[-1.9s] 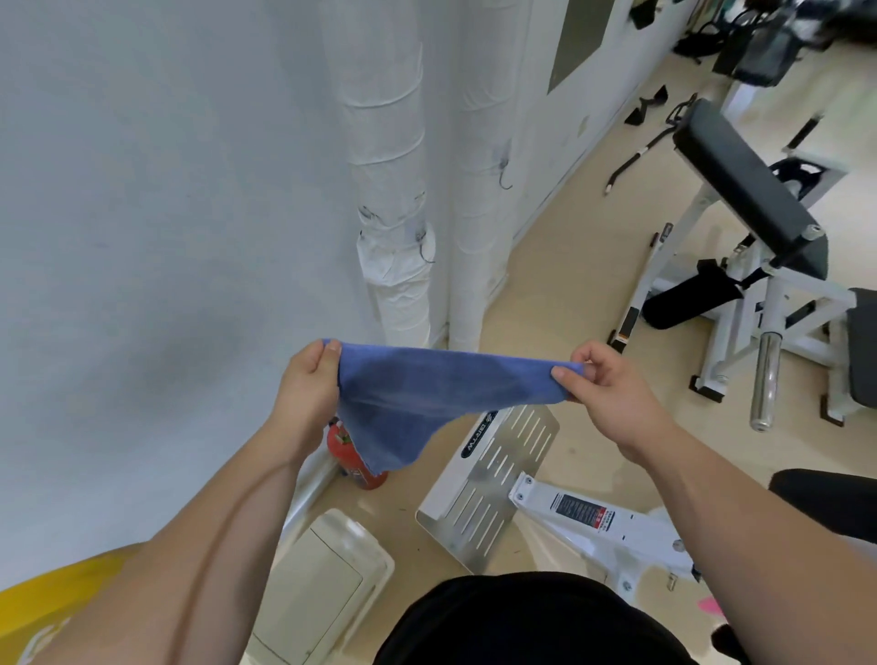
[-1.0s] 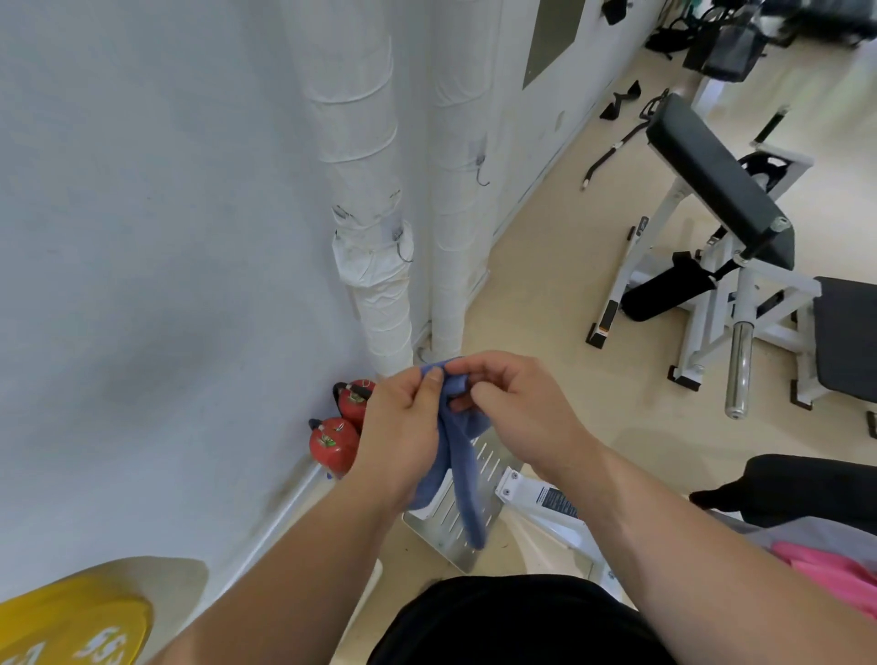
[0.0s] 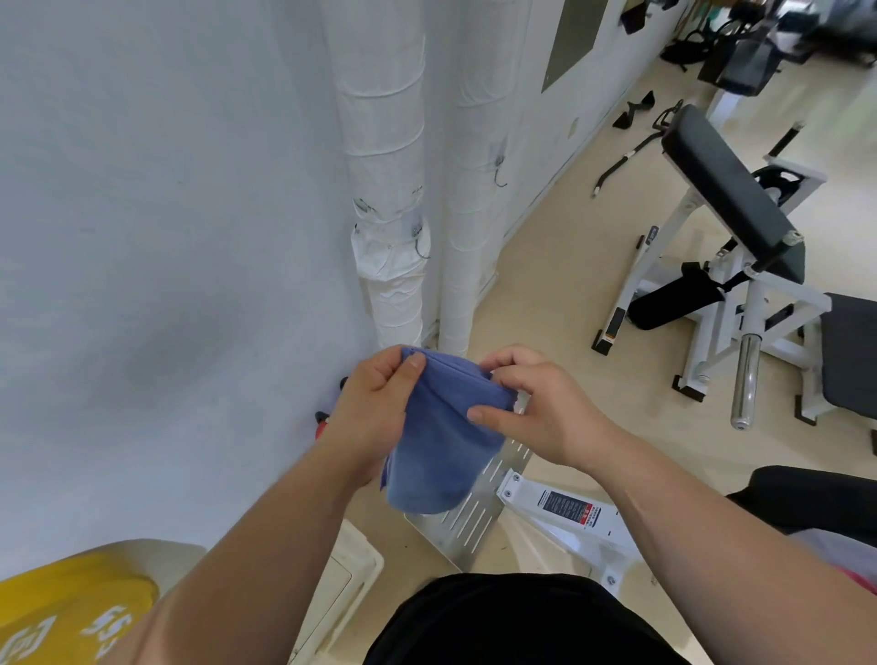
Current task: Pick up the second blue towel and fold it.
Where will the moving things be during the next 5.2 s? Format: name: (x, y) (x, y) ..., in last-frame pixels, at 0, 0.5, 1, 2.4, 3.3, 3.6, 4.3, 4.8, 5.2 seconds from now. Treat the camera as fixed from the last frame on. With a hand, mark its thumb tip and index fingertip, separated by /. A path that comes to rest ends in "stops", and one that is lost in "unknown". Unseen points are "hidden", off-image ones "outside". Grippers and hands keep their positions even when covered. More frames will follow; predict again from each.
blue towel: (441, 428) (475, 370) (529, 365) (555, 312) (613, 286) (619, 295) (558, 291) (457, 269) (408, 211)
left hand: (414, 354)/(438, 368) (410, 325)/(433, 320) (499, 337)/(536, 321) (490, 314)/(492, 267) (635, 301)/(635, 252) (601, 306)/(613, 263) (541, 304)/(452, 274) (434, 294)/(427, 266) (388, 253)/(348, 183)
right hand: (474, 413)/(491, 408) (520, 338)/(533, 323) (577, 313)/(568, 326) (611, 317)/(597, 299) (610, 276)/(593, 247) (613, 273)/(608, 217) (571, 238)/(566, 190) (490, 251)/(466, 229) (445, 237)/(418, 158)

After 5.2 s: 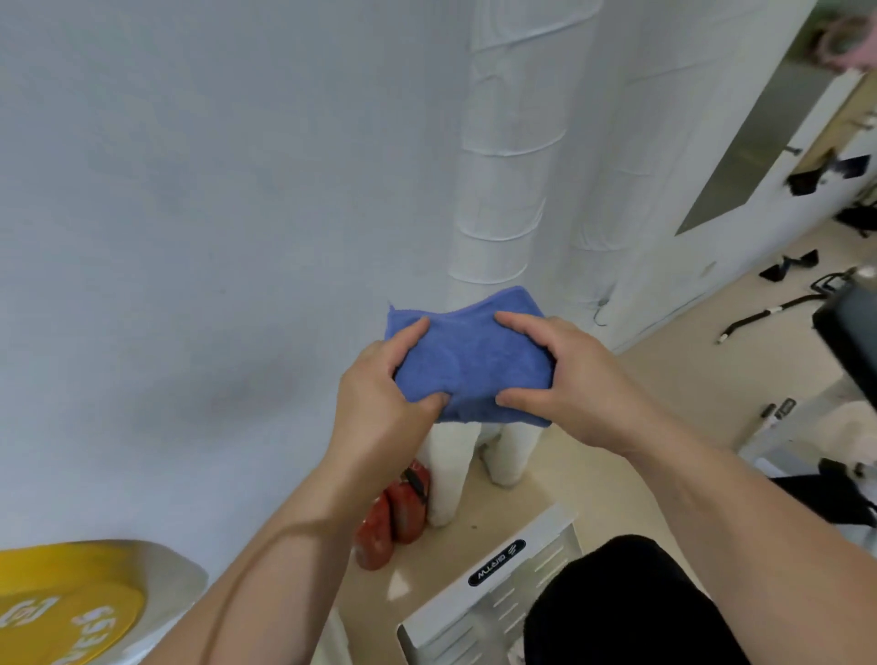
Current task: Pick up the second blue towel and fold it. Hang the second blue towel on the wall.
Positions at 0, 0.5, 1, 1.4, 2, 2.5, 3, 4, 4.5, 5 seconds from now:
blue towel: (470, 359) (540, 308) (648, 166) outside hidden hidden hidden hidden hidden hidden
left hand: (438, 392)/(423, 319) (514, 315)/(502, 294) (608, 160)/(637, 125) outside unknown
right hand: (498, 395)/(495, 314) (566, 307)/(564, 286) (685, 151)/(693, 127) outside unknown

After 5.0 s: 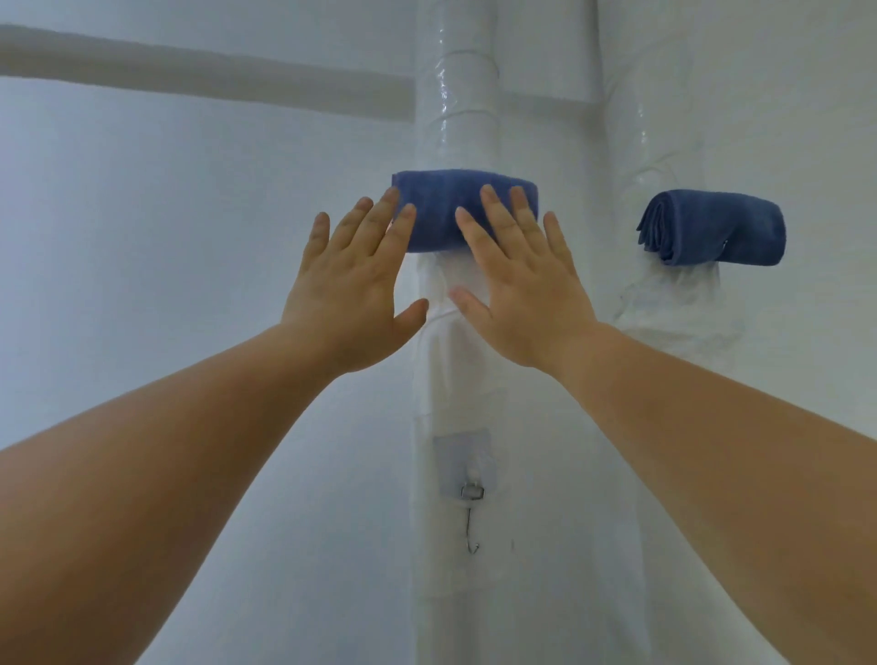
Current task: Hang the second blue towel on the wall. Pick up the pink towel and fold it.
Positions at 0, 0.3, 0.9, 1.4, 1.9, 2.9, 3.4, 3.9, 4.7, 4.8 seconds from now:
left hand: (427, 292)/(401, 198) (347, 368)/(331, 278) outside/(383, 661) unknown
right hand: (455, 284)/(468, 210) (384, 359)/(408, 286) outside unknown

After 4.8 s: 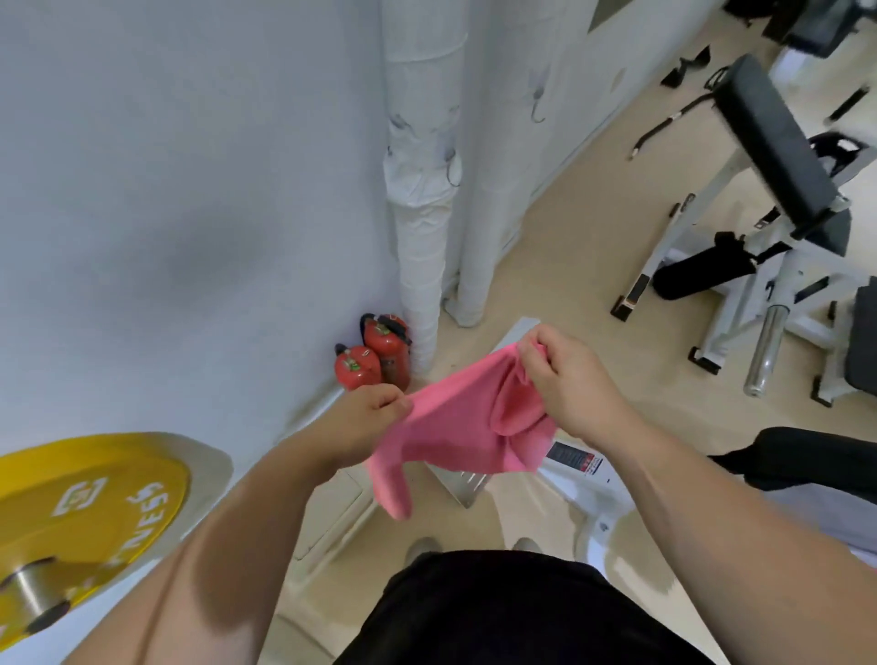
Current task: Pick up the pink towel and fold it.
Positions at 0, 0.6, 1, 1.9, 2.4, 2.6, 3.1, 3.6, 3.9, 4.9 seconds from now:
pink towel: (466, 418) (451, 402) (469, 408) (419, 452) (387, 476) (373, 507) (389, 493) (380, 438) (388, 418) (476, 348)
left hand: (410, 399)/(404, 424) (365, 421)/(368, 432) (380, 398)/(403, 411) (422, 406)/(431, 403) (406, 401)/(419, 407) (417, 406)/(427, 417) (423, 431)/(420, 435) (366, 360)/(387, 372) (330, 300)/(343, 311) (342, 298)/(352, 305)
right hand: (523, 344)/(523, 367) (547, 327)/(547, 346) (570, 335)/(567, 356) (462, 403)/(435, 392) (431, 420)/(422, 418) (420, 431)/(436, 409) (408, 430)/(445, 407) (423, 432)/(434, 436) (463, 441)/(481, 431) (582, 287)/(604, 304)

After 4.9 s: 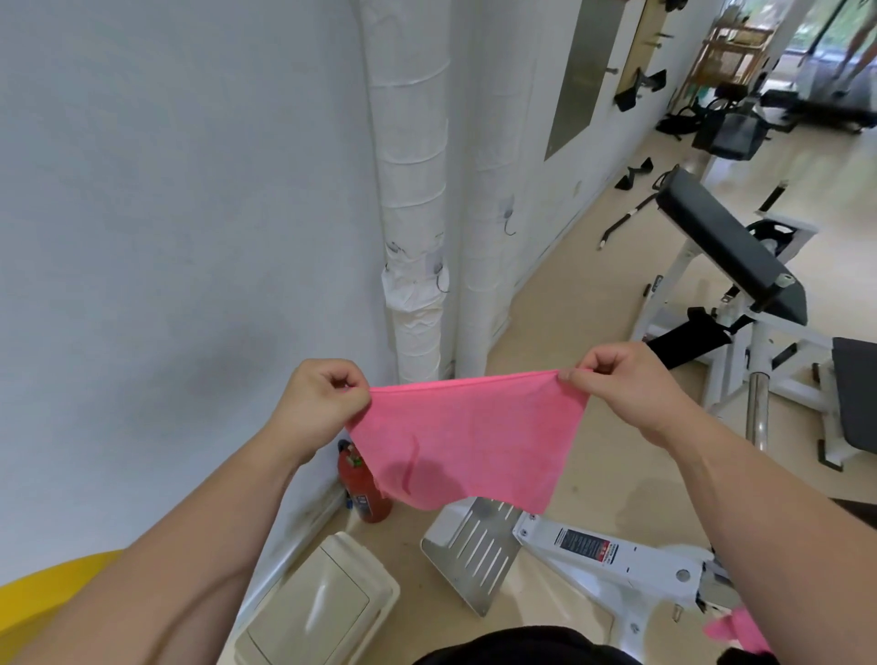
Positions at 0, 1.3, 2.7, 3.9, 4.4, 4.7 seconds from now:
pink towel: (469, 439) (445, 505) (439, 548) (565, 355) (610, 325) (587, 334)
left hand: (354, 399)/(363, 405) (428, 460)/(432, 430) (421, 489)/(420, 478) (498, 359)/(529, 348) (593, 307)/(600, 299) (558, 306)/(585, 302)
right hand: (558, 376)/(578, 389) (462, 467)/(450, 457) (438, 489)/(457, 475) (570, 328)/(582, 319) (581, 287)/(612, 276) (591, 316)/(611, 308)

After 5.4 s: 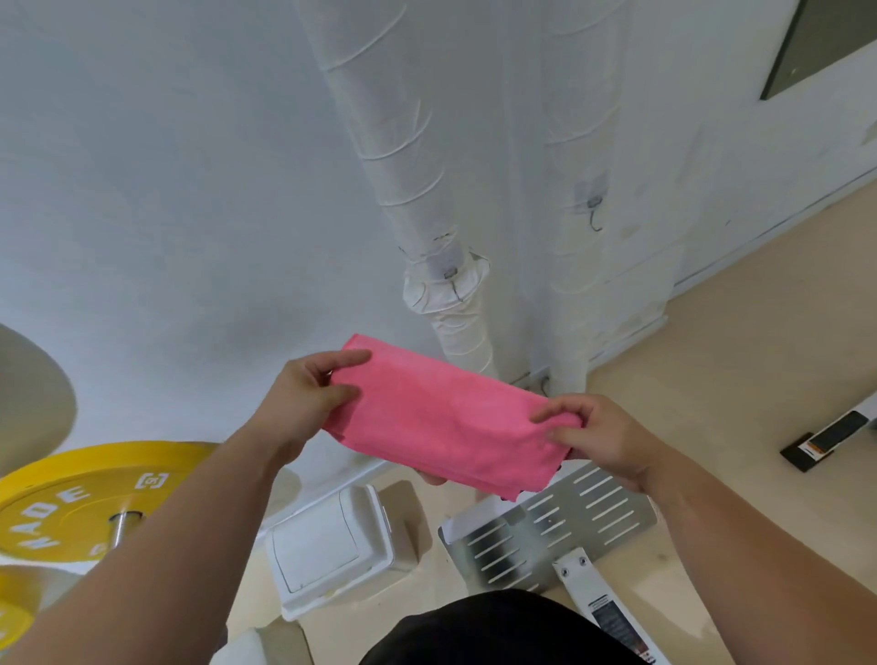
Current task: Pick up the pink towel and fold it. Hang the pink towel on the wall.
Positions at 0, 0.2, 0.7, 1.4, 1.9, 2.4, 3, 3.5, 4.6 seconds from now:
pink towel: (445, 418) (457, 426) (477, 430) (455, 466) (480, 417) (427, 392) (320, 352) (312, 269) outside
left hand: (354, 395)/(368, 356) (357, 415)/(371, 372) (439, 423)/(482, 388) (435, 427)/(458, 375) (437, 418)/(396, 363) (402, 425)/(394, 362) (297, 360)/(297, 341) (290, 277)/(289, 264) outside
right hand: (550, 437)/(532, 426) (561, 420)/(548, 408) (498, 400)/(480, 379) (464, 429)/(472, 326) (515, 377)/(517, 324) (454, 411)/(446, 341) (332, 350)/(345, 326) (355, 254)/(324, 256) outside

